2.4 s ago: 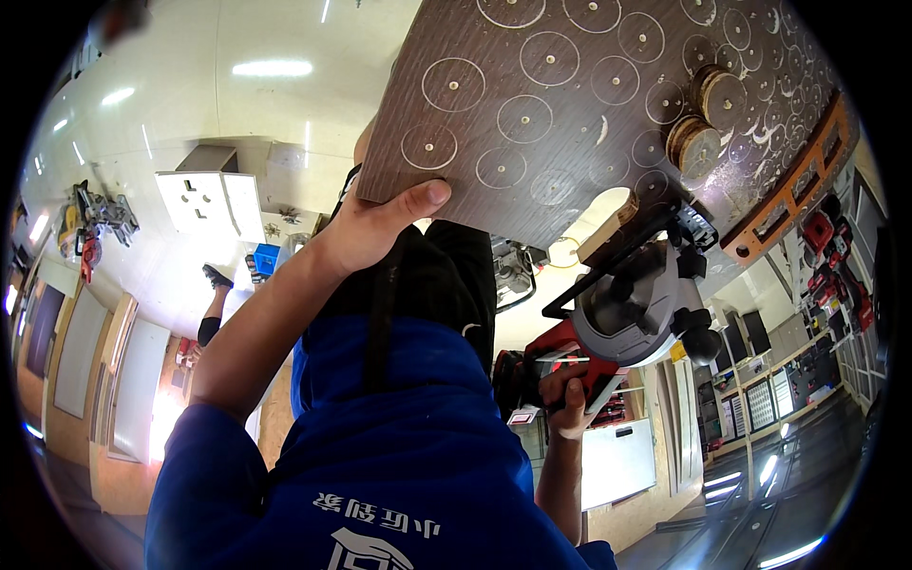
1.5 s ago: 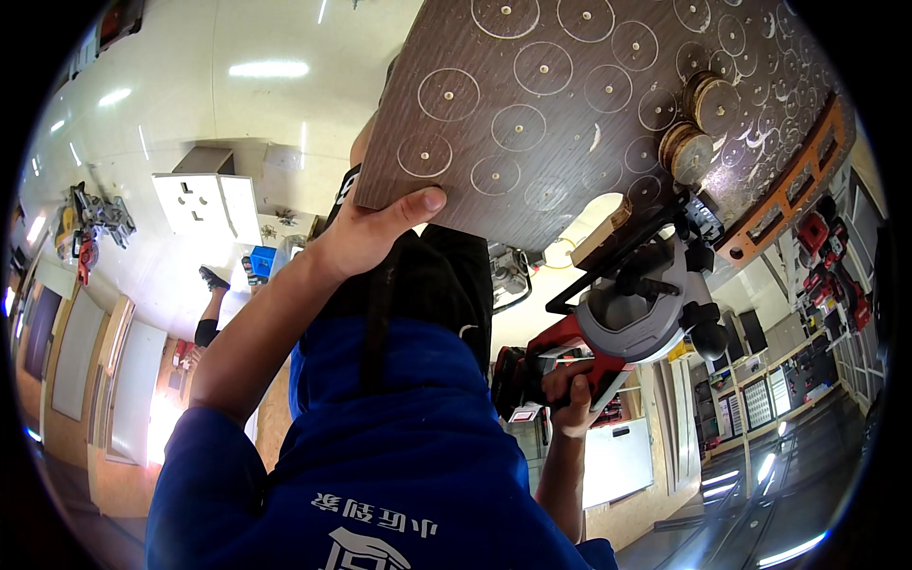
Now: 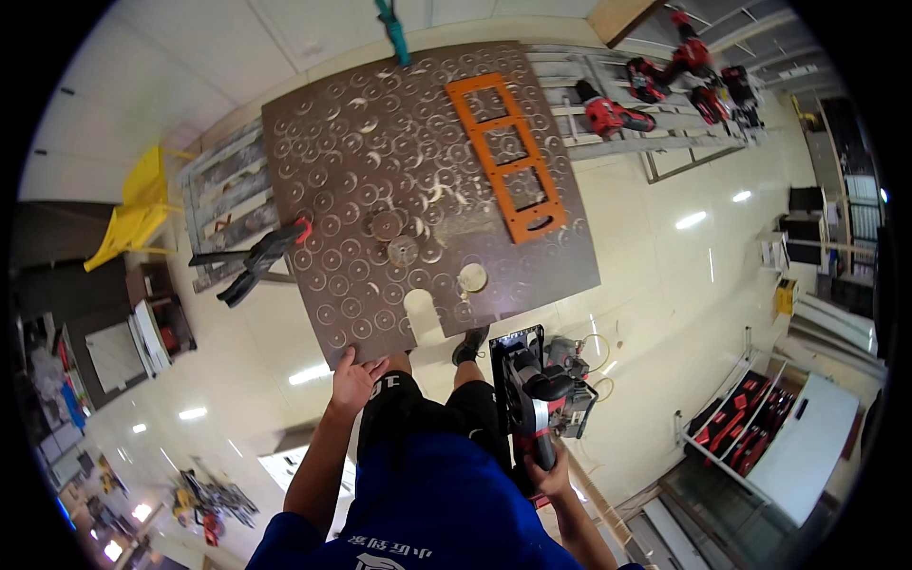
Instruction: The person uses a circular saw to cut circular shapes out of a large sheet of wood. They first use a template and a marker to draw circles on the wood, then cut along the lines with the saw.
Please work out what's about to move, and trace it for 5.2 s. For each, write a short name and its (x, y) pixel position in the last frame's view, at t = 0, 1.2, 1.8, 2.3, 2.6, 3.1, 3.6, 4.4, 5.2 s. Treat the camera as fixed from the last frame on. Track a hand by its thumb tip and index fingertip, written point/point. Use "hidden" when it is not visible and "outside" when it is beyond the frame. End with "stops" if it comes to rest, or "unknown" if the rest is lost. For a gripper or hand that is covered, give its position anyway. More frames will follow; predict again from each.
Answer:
red and black cordless circular saw: (532, 406) (552, 380) (539, 235) (451, 171) (433, 167) (415, 179) (406, 175) (405, 183) (405, 183)
orange template with square cutouts: (504, 154) (504, 154) (504, 154) (504, 154) (504, 154) (504, 154) (504, 154) (508, 146) (511, 230)
left hand: (349, 348)/(365, 336) (399, 377)/(404, 368) (393, 333)/(401, 317) (410, 314)/(417, 305) (420, 303)/(421, 295) (436, 301)/(421, 292) (443, 302)/(386, 281) (399, 351)/(366, 347) (503, 323)/(505, 327)
right hand: (528, 458)/(529, 452) (553, 443)/(555, 436) (549, 297)/(547, 279) (471, 193)/(466, 181) (442, 182)/(439, 173) (416, 189)/(416, 180) (399, 190)/(401, 183) (515, 220)/(534, 171) (507, 316)/(525, 270)

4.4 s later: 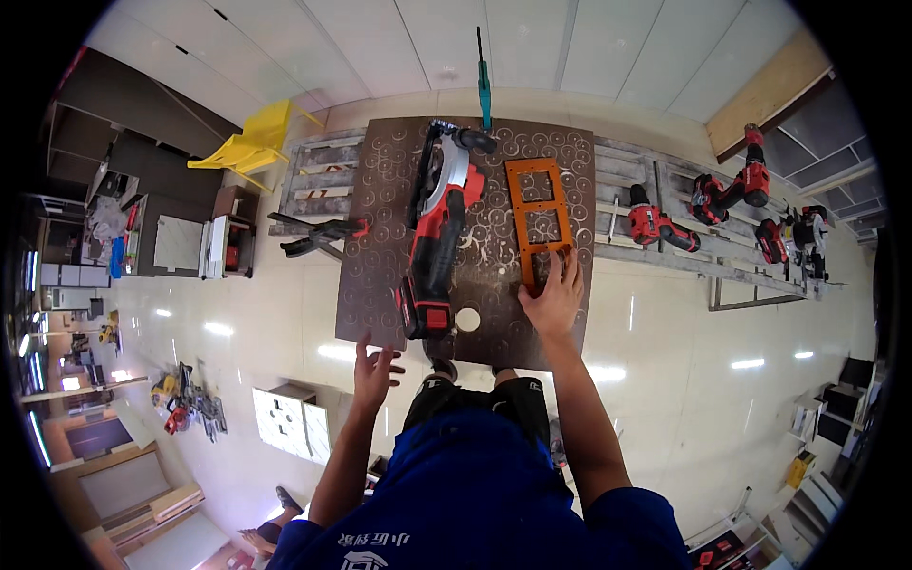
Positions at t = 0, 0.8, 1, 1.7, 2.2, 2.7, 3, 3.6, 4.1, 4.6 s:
orange template with square cutouts: (543, 225) (513, 300) (513, 300) (509, 304) (510, 304) (513, 306) stops
white marker pen: hidden (608, 220) (608, 220) (608, 220) (608, 220) (616, 218) (614, 219) (457, 427) (430, 364) (435, 351)
left hand: (389, 349)/(370, 335) (481, 369)/(486, 374) (487, 368)/(491, 375) (481, 379)/(486, 380) (483, 380)/(488, 380) (455, 390)/(457, 388) (441, 411)/(443, 406) (474, 432)/(473, 416) (454, 368)/(450, 363) (469, 353)/(462, 348)
right hand: (527, 289)/(556, 253) (488, 364)/(516, 333) (504, 359)/(521, 330) (512, 357)/(514, 329) (513, 359)/(514, 331) (617, 228)/(627, 226) (615, 223)/(622, 226) (482, 437)/(480, 422) (497, 349)/(490, 313) (502, 351)/(493, 315)

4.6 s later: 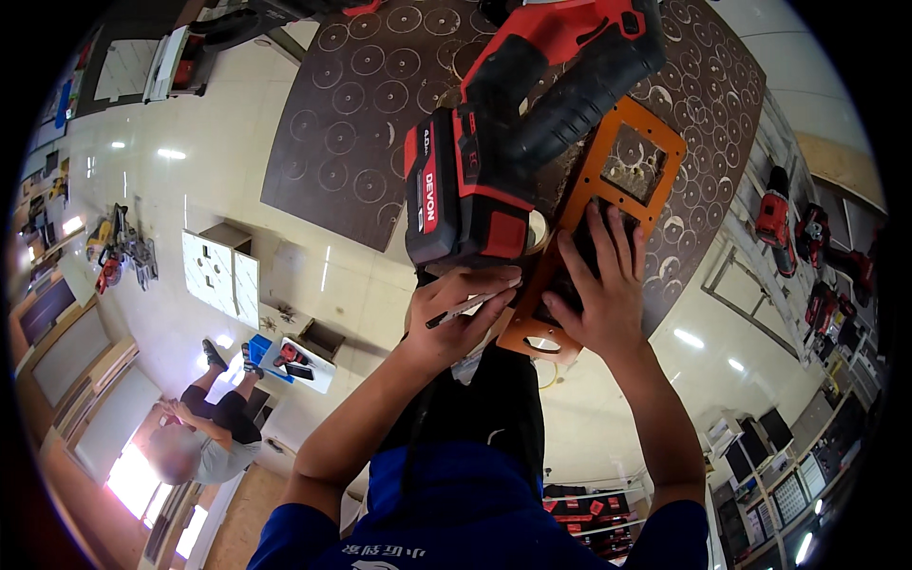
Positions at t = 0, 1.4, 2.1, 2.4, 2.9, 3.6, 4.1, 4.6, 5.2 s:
white marker pen: (470, 304) (488, 301) (510, 298) (513, 290) (511, 292) (505, 305) (497, 328) (495, 349) (515, 309)
left hand: (508, 290)/(502, 283) (518, 288)/(520, 271) (529, 275)/(535, 264) (526, 269)/(533, 259) (521, 271)/(529, 263) (506, 293)/(521, 281) (503, 302)/(513, 298) (496, 321)/(505, 314) (509, 285)/(520, 280)
right hand: (551, 294)/(563, 235) (550, 296)/(562, 238) (550, 296)/(561, 239) (548, 296)/(560, 240) (547, 296)/(559, 239) (534, 310)/(556, 237) stops

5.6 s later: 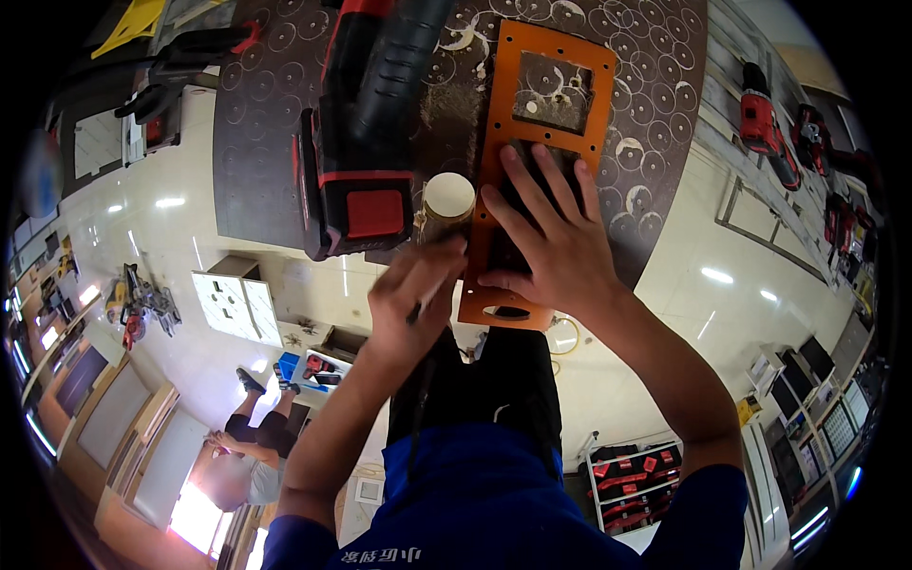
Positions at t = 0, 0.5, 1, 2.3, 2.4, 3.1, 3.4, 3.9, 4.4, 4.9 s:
orange template with square cutouts: (536, 174) (536, 173) (539, 173) (540, 171) (539, 171) (540, 171) (542, 170) (538, 167) (534, 174) (663, 179)
white marker pen: (428, 296) (432, 312) (433, 272) (431, 331) (431, 327) (431, 330) (433, 321) (432, 338) (360, 428) (220, 430)
left hand: (452, 267)/(459, 255) (450, 294)/(452, 287) (459, 247)/(459, 238) (454, 290)/(459, 281) (455, 282)/(460, 273) (452, 290)/(463, 280) (452, 281)/(463, 268) (455, 304)/(458, 294) (391, 393)/(381, 392) (261, 376)/(251, 384)
right hand: (493, 281)/(489, 195) (493, 282)/(490, 196) (493, 281)/(491, 197) (496, 285)/(491, 196) (496, 285)/(491, 196) (497, 285)/(493, 195) (496, 285)/(492, 194) (492, 283)/(492, 194) (502, 261)/(508, 193) (651, 216)/(660, 198)

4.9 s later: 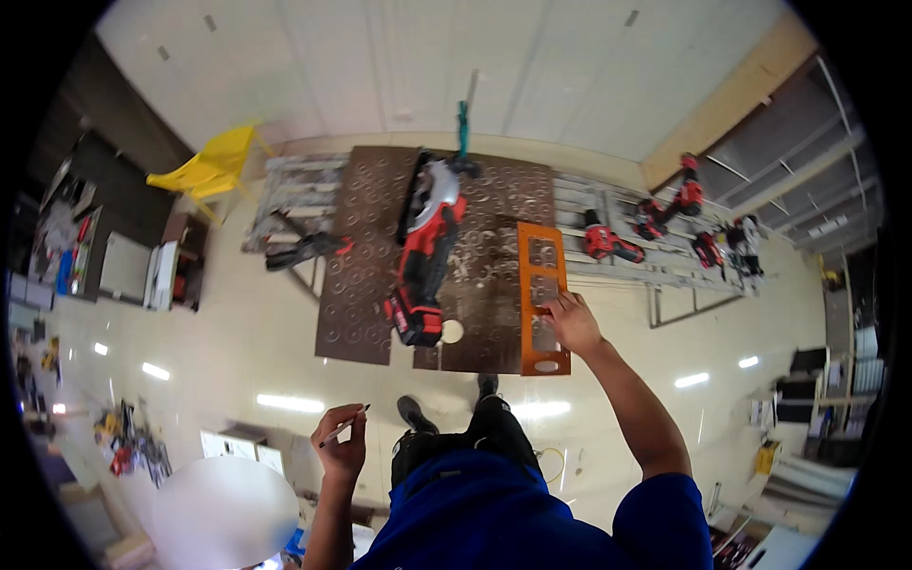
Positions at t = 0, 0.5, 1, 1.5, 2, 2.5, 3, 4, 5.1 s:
red and black cordless circular saw: (429, 242) (429, 242) (429, 242) (432, 241) (430, 245) (493, 365) (479, 423) (493, 431) (503, 437)
orange template with square cutouts: (543, 298) (539, 235) (550, 238) stops
white marker pen: (343, 426) (499, 275) (508, 261) stops
left hand: (362, 414)/(358, 414) (509, 296)/(488, 299) (473, 282)/(457, 285) (356, 359)/(351, 359) (319, 368)/(317, 368) (352, 375)/(349, 374) (376, 420)/(373, 419) (398, 389)/(402, 385) (435, 376)/(445, 381)
right hand: (545, 318)/(546, 308) (544, 252)/(544, 243) (538, 312)/(539, 296) (440, 245)/(442, 246) (433, 247)/(433, 246) (490, 427)/(499, 417) (472, 478)/(477, 459) (482, 487)/(486, 472) (482, 496)/(491, 478)

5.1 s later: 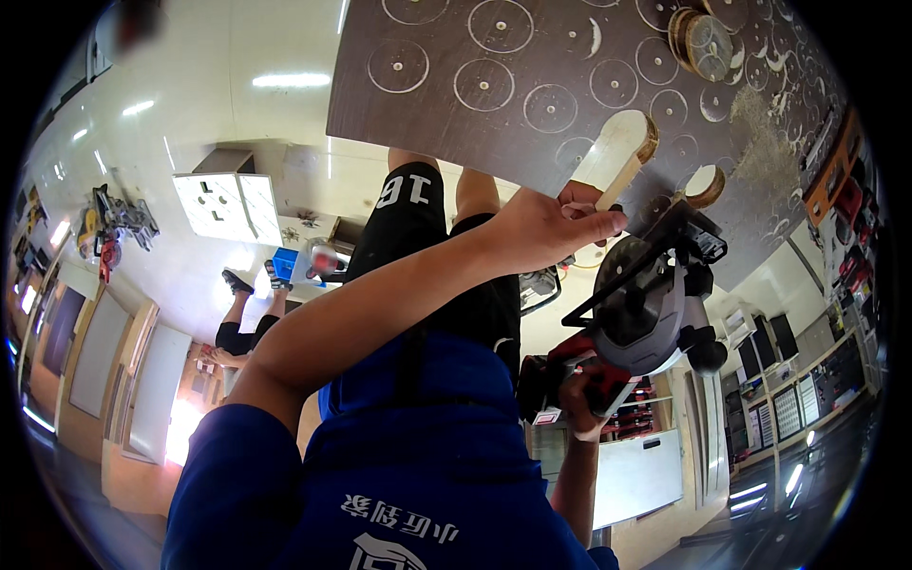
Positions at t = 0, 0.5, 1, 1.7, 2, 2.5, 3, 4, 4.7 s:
left hand: (617, 221)/(617, 219) (621, 226)/(617, 224) (620, 226)/(615, 224) (625, 225)/(621, 222) (627, 224)/(618, 229) (617, 212)/(614, 205) (618, 206)/(617, 193) stops
right hand: (571, 391)/(590, 368) (570, 391)/(590, 370) (581, 398)/(588, 364) (587, 384)/(587, 364) (589, 384)/(585, 368) (588, 382)/(581, 378) stops

